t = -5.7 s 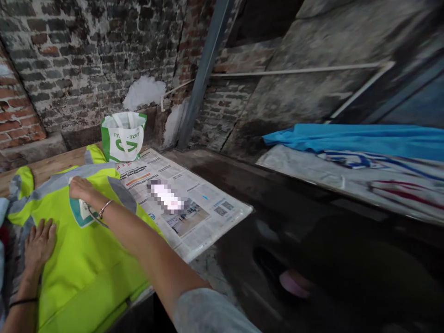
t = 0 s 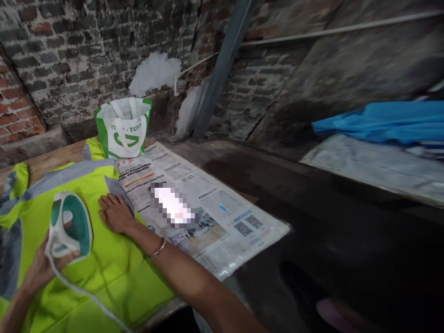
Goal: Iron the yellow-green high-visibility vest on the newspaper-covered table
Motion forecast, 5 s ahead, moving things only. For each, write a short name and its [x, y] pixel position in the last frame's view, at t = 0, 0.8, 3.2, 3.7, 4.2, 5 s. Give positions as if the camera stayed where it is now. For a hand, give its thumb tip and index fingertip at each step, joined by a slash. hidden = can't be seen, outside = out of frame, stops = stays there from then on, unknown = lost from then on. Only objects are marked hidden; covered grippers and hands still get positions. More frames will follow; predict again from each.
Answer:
white and teal iron: [69, 227] [93, 223] hidden [90, 238] hidden hidden
left hand: [77, 250]/[69, 234] [101, 247]/[95, 221] unknown
right hand: [100, 212]/[98, 201] [112, 209]/[105, 202] [119, 216]/[112, 209] [118, 214]/[111, 207] [125, 214]/[115, 207] [125, 213]/[116, 208]

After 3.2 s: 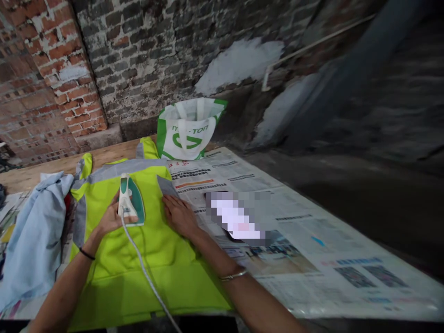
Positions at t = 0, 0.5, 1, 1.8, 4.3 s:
right hand: [166, 207]/[160, 199] [167, 204]/[160, 197] [173, 207]/[163, 199] [173, 206]/[164, 199] [261, 223]/[249, 216]

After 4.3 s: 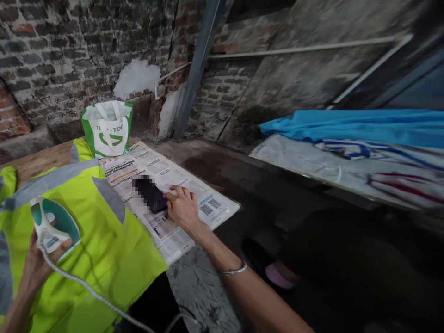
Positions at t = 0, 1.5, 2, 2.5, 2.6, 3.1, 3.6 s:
white and teal iron: hidden [46, 256] [43, 229] [40, 235] [39, 236] [37, 226] [37, 226]
right hand: [167, 199]/[161, 197] [116, 255]/[111, 242] [122, 261]/[115, 249] [124, 265]/[116, 252] [125, 267]/[119, 254] [68, 198]/[69, 190] [76, 183]/[81, 176]

